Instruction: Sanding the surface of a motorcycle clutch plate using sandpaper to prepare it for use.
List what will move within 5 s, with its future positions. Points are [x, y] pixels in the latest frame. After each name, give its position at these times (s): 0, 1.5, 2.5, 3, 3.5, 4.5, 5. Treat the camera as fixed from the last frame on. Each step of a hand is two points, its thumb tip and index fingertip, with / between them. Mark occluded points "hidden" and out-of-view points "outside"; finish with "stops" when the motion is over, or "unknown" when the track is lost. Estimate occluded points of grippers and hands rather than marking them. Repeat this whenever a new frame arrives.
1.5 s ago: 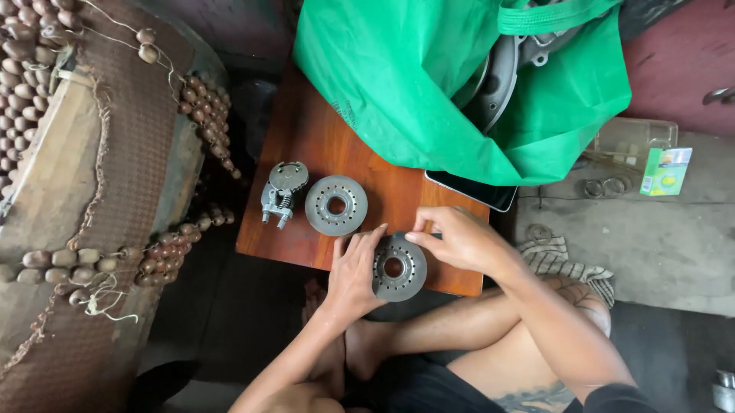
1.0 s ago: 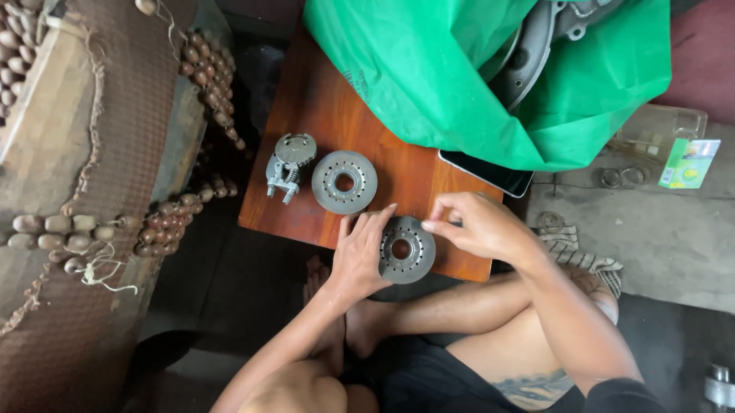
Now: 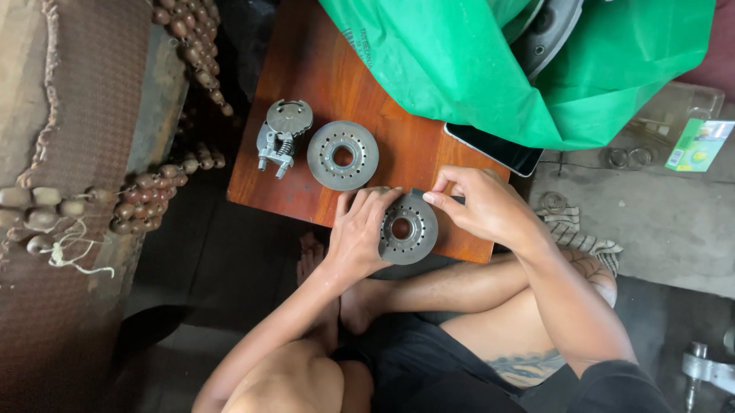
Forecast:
right hand: [433, 198]/[434, 196] [443, 209]/[455, 215] [428, 205]/[437, 204] [435, 202]/[440, 202] stops

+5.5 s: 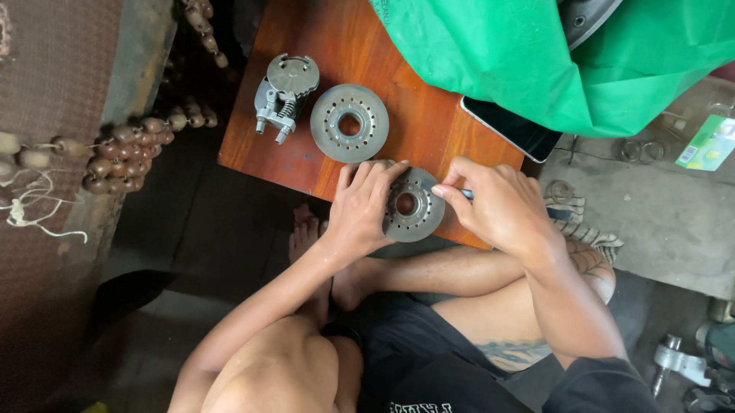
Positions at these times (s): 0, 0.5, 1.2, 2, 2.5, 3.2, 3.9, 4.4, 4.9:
long dark sanding strip: [467, 194] [467, 192] [464, 201] [451, 197] [417, 194] [408, 191] [409, 188] [405, 188] [404, 193]
left hand: [413, 201]/[408, 159] [416, 205]/[407, 161] [416, 204]/[405, 160] [411, 200]/[396, 158] [425, 255]/[387, 169] [415, 207]/[396, 158] [412, 208]/[397, 157] [403, 216]/[395, 157] [400, 220]/[394, 159]
right hand: [448, 192]/[451, 191] [441, 190]/[446, 191] [442, 197]/[451, 202] [437, 201]/[431, 184] [420, 204]/[418, 197] [420, 209]/[426, 208] [423, 203]/[427, 204] [417, 212]/[426, 212] [416, 212]/[424, 207]

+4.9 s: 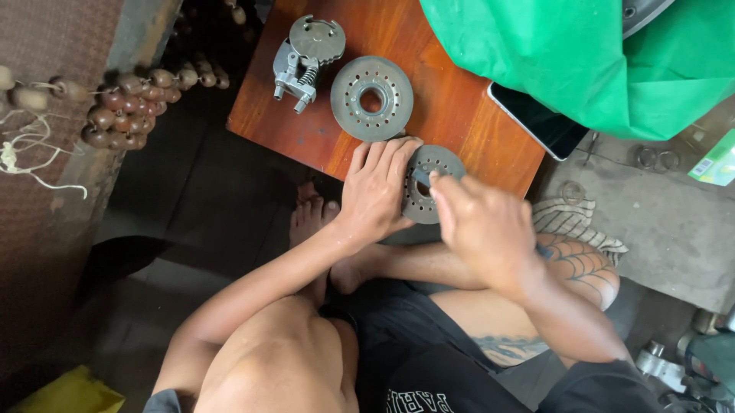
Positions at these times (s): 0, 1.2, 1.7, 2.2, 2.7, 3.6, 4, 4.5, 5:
long dark sanding strip: [423, 177] [419, 193] [421, 193] [428, 203] [437, 206] [484, 204] [446, 203] [444, 204] [474, 195]
left hand: [413, 205]/[416, 140] [432, 185]/[425, 141] [433, 183]/[426, 141] [435, 188]/[424, 141] [438, 192]/[425, 137] [434, 189]/[428, 139] stops
right hand: [434, 197]/[441, 193] [438, 211]/[436, 209] [443, 208]/[437, 204] [450, 213]/[449, 214] [457, 215]/[463, 224] [470, 207]/[472, 209] [463, 211]/[468, 217] [466, 208]/[463, 216] [443, 199]/[466, 200]

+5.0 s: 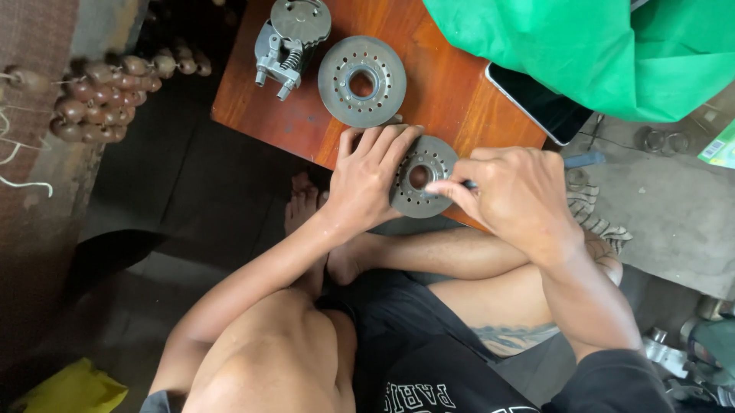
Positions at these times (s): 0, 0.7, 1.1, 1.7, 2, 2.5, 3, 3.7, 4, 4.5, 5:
long dark sanding strip: [470, 184] [478, 170] [453, 170] [490, 169] [489, 172] [489, 166] [466, 183] [544, 170] [479, 185] [456, 188] [477, 180]
left hand: [428, 173]/[423, 125] [428, 177]/[422, 125] [429, 177]/[419, 127] [428, 177]/[421, 128] [427, 180]/[419, 130] [427, 182]/[419, 128] [427, 184]/[423, 133] [424, 202]/[418, 137] [426, 185]/[423, 134] stops
right hand: [438, 188]/[462, 189] [448, 180]/[464, 159] [436, 187]/[450, 162] [455, 176]/[480, 155] [453, 177]/[478, 161] [452, 167]/[477, 149] [425, 187]/[446, 169] [505, 154]/[526, 128] [439, 187]/[463, 175] [424, 184]/[444, 180] [436, 182]/[461, 168]

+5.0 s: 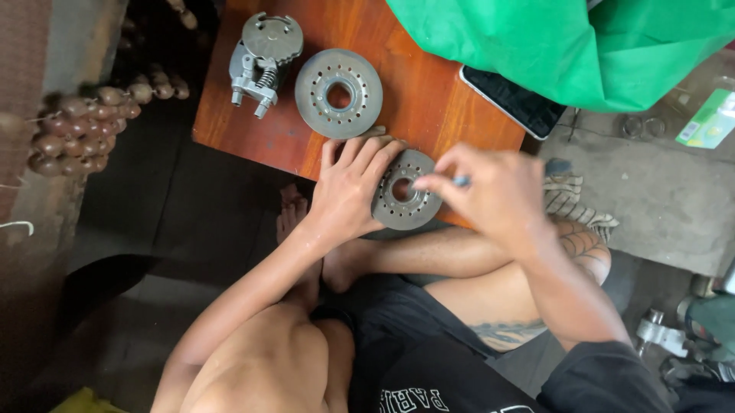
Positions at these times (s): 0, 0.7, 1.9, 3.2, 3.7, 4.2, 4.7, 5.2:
long dark sanding strip: [462, 180] [451, 179] [444, 174] [455, 182] [477, 176] [497, 163] [537, 140] [507, 156]
left hand: [410, 186]/[404, 143] [415, 215]/[414, 148] [417, 206]/[415, 150] [416, 191]/[411, 151] [414, 188]/[411, 154] [415, 188]/[412, 154] [412, 181]/[411, 151] [411, 184]/[410, 152]
right hand: [422, 185]/[445, 169] [405, 188]/[425, 167] [446, 146]/[451, 151] [434, 170]/[435, 173] [457, 162]/[459, 168] [412, 208]/[423, 213] [446, 179]/[449, 180] [414, 203]/[419, 208]

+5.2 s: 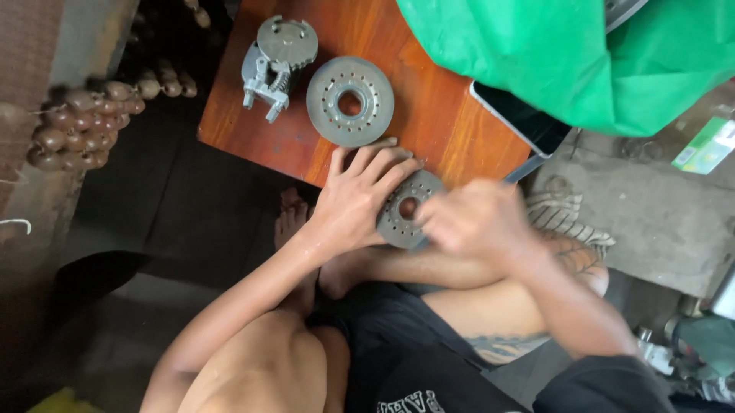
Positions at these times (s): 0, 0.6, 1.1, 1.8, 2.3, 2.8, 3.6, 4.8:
long dark sanding strip: [514, 176] [509, 175] [539, 169] [515, 176] [515, 177] [477, 188] [519, 219] [441, 176]
left hand: [418, 199]/[418, 166] [417, 199]/[416, 167] [418, 199]/[419, 165] [417, 200]/[415, 166] [419, 199]/[415, 159] [419, 194]/[410, 151] [416, 206]/[408, 151] [433, 243]/[411, 148]
right hand: [419, 217]/[424, 222] [416, 215]/[424, 219] [442, 197]/[440, 207] [421, 217]/[424, 219] [475, 154]/[485, 143] [434, 222]/[456, 158] [622, 168]/[475, 210] [444, 191]/[440, 176]

